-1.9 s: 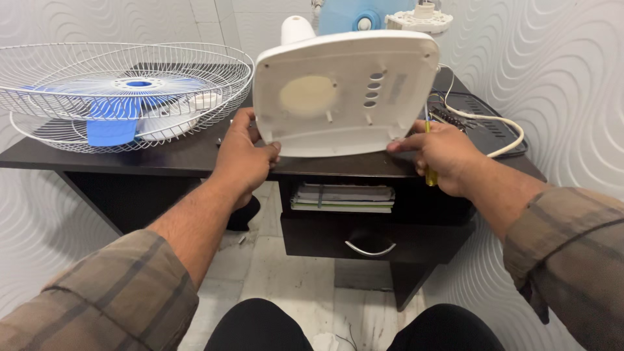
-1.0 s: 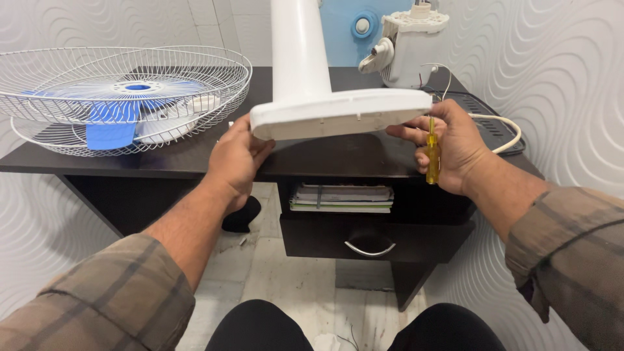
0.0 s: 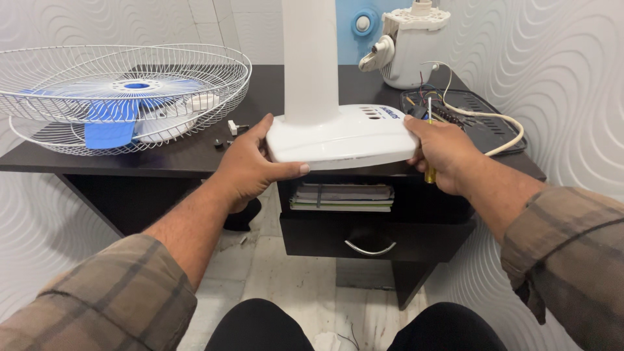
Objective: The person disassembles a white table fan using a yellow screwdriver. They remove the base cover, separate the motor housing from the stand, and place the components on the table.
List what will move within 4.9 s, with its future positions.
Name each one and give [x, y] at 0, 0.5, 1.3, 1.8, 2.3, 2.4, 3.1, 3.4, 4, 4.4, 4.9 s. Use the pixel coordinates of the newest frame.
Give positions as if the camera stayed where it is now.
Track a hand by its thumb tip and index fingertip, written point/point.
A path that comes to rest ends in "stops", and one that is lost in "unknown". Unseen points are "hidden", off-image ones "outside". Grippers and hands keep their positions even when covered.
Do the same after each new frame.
white fan stand with base: [327, 112] [328, 104] [327, 102] [326, 99] [334, 92] [329, 88] stops
yellow screwdriver: [430, 142] [427, 140] [427, 139] [422, 140] [417, 144] [416, 142] [420, 142] [390, 159] [367, 138] [325, 140] [327, 142]
left hand: [304, 171]/[269, 121] [302, 159]/[268, 123] [299, 155]/[277, 133] [298, 155]/[283, 143] [326, 164]/[297, 133] [326, 164]/[294, 134] [348, 203]/[331, 154] [380, 177]/[367, 164] [360, 156]/[348, 159] [316, 160]/[308, 144] [318, 163]/[308, 154]
right hand: [408, 119]/[404, 137] [392, 133]/[401, 137] [390, 144]/[395, 143] [386, 145]/[390, 143] [385, 152]/[384, 140] [385, 153]/[385, 142] [400, 131]/[389, 143] [393, 120]/[371, 134] [379, 128]/[384, 127] [464, 141]/[471, 134] [455, 153]/[461, 155]

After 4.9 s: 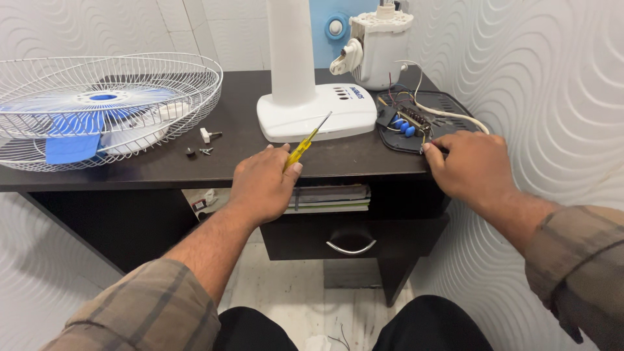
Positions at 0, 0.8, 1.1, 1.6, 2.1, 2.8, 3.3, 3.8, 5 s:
yellow screwdriver: [305, 144] [307, 145] [306, 144] [302, 113] [285, 124] [282, 130] [296, 127] stops
black base cover plate: [427, 121] [427, 121] [427, 121] [427, 121] [427, 121] [427, 121] [427, 121] [427, 121] [428, 134]
small metal screw: hidden hidden hidden [347, 145] [324, 157] [320, 158] [380, 154] [435, 151] [435, 151]
left hand: [297, 166]/[287, 157] [299, 168]/[288, 156] [298, 166]/[288, 158] [330, 153]/[318, 160] [319, 154]/[305, 157] [317, 155]/[307, 157] [305, 167]/[288, 164] stops
right hand: [429, 149]/[435, 150] [426, 159]/[423, 154] [425, 134]/[425, 129] [353, 141]/[346, 144] [329, 154]/[321, 159] [321, 162]/[319, 161] [429, 131]/[433, 124] [440, 138]/[441, 131] [474, 150]/[473, 155]

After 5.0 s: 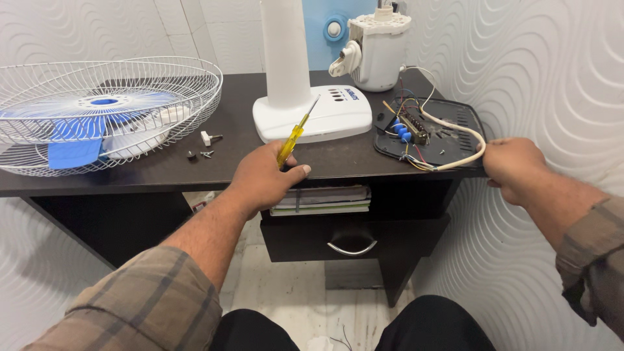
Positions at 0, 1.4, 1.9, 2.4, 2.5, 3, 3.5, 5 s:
yellow screwdriver: [297, 131] [300, 129] [299, 129] [299, 130] [298, 131] [297, 129] [331, 138] [297, 150]
black base cover plate: [431, 133] [432, 132] [432, 132] [435, 133] [434, 135] [424, 142] [414, 148] [398, 168]
switch assembly with blue buttons and wires: [410, 128] [414, 124] [414, 125] [413, 127] [409, 128] [400, 132] [393, 134] [365, 145]
left hand: [306, 171]/[289, 167] [309, 170]/[291, 165] [309, 169]/[291, 164] [308, 170]/[291, 166] [308, 170]/[291, 165] [308, 168]/[290, 166] [338, 175]/[317, 178] [320, 168]/[325, 173]
right hand: [478, 149]/[476, 154] [441, 151]/[442, 139] [439, 140]/[451, 132] [484, 150]/[496, 134] [479, 153]/[493, 134] [459, 166]/[458, 134] [440, 176]/[448, 149] [443, 160]/[456, 144]

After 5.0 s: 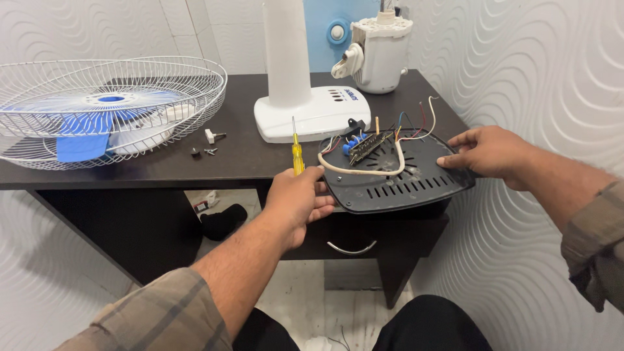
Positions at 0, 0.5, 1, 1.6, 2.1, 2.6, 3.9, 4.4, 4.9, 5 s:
yellow screwdriver: [296, 151] [294, 152] [278, 155] [262, 152] [244, 148] [225, 143] [153, 118] [111, 110] [49, 100] [41, 102]
black base cover plate: [396, 170] [390, 175] [381, 179] [373, 182] [359, 176] [342, 170] [291, 133] [259, 116] [218, 102] [213, 104]
switch assembly with blue buttons and wires: [364, 147] [360, 150] [352, 155] [344, 155] [329, 150] [314, 143] [259, 108] [225, 92] [181, 78] [176, 80]
left hand: [319, 169]/[323, 174] [319, 169]/[317, 179] [307, 167]/[310, 179] [295, 172]/[289, 171] [281, 164]/[274, 164] [265, 159]/[258, 161] [207, 130]/[199, 131] [169, 116]/[166, 117] [119, 108]/[117, 109] [115, 108]/[110, 109]
right hand: [440, 163]/[453, 147] [437, 168]/[445, 152] [431, 168]/[437, 162] [436, 159]/[434, 165] [436, 160]/[435, 164] [435, 160]/[438, 164] [368, 114]/[363, 135] [356, 99]/[355, 121] [312, 71]/[327, 22] [303, 61]/[319, 9]

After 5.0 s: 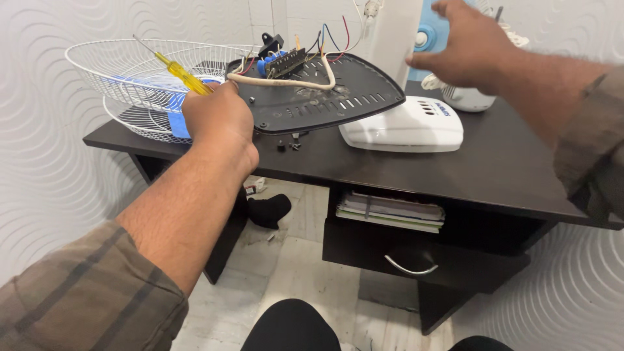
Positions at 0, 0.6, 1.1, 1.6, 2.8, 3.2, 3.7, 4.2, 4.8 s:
white fan stand with base: [392, 102] [397, 104] [442, 113] [526, 130] [532, 134] stops
yellow screwdriver: [175, 68] [158, 69] [173, 76] [206, 89] [243, 101] [249, 102] [260, 98] [220, 73] [167, 72]
black base cover plate: [314, 92] [300, 90] [309, 95] [334, 112] [361, 137] [366, 130] [370, 117] [341, 90] [274, 73]
switch assembly with blue buttons and wires: [283, 63] [268, 61] [280, 69] [306, 86] [336, 107] [341, 100] [347, 92] [315, 61] [247, 51]
left hand: [231, 83]/[225, 84] [212, 82]/[212, 85] [228, 88]/[221, 89] [259, 103]/[249, 106] [289, 119]/[282, 121] [298, 119]/[291, 120] [311, 123]/[297, 118] [280, 99]/[261, 92] [242, 87]/[216, 84]
right hand: [411, 60]/[439, 9] [414, 27]/[440, 31] [431, 44]/outside [526, 67]/[619, 5] [438, 123]/[429, 132] [441, 122]/[432, 123] [444, 119]/[434, 120] [427, 83]/[407, 94] [393, 85]/[378, 106]

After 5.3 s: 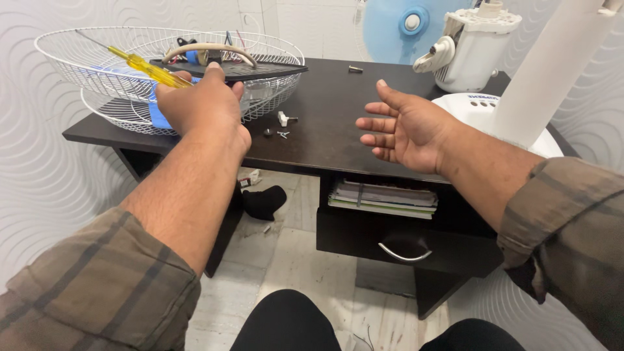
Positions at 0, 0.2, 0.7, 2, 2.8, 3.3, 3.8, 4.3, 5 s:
yellow screwdriver: [136, 62] [132, 66] [129, 70] [142, 84] [157, 94] [325, 127] [358, 144] [390, 147] [580, 93]
switch assembly with blue buttons and wires: [207, 54] [201, 59] [205, 66] [211, 68] [218, 66] stops
left hand: [217, 69]/[188, 71] [213, 67]/[185, 73] [213, 62]/[179, 73] [219, 70]/[200, 82] [222, 73]/[215, 84] [326, 144]/[312, 157] [346, 160]/[337, 156] [368, 181]/[357, 136] [359, 201]/[351, 141]
right hand: [380, 83]/[367, 109] [383, 87]/[370, 112] [387, 91]/[375, 117] [389, 100]/[378, 125] [390, 102]/[380, 126] [371, 151]/[383, 135] [382, 173]/[400, 130] [408, 153]/[416, 154] [498, 127]/[558, 123]

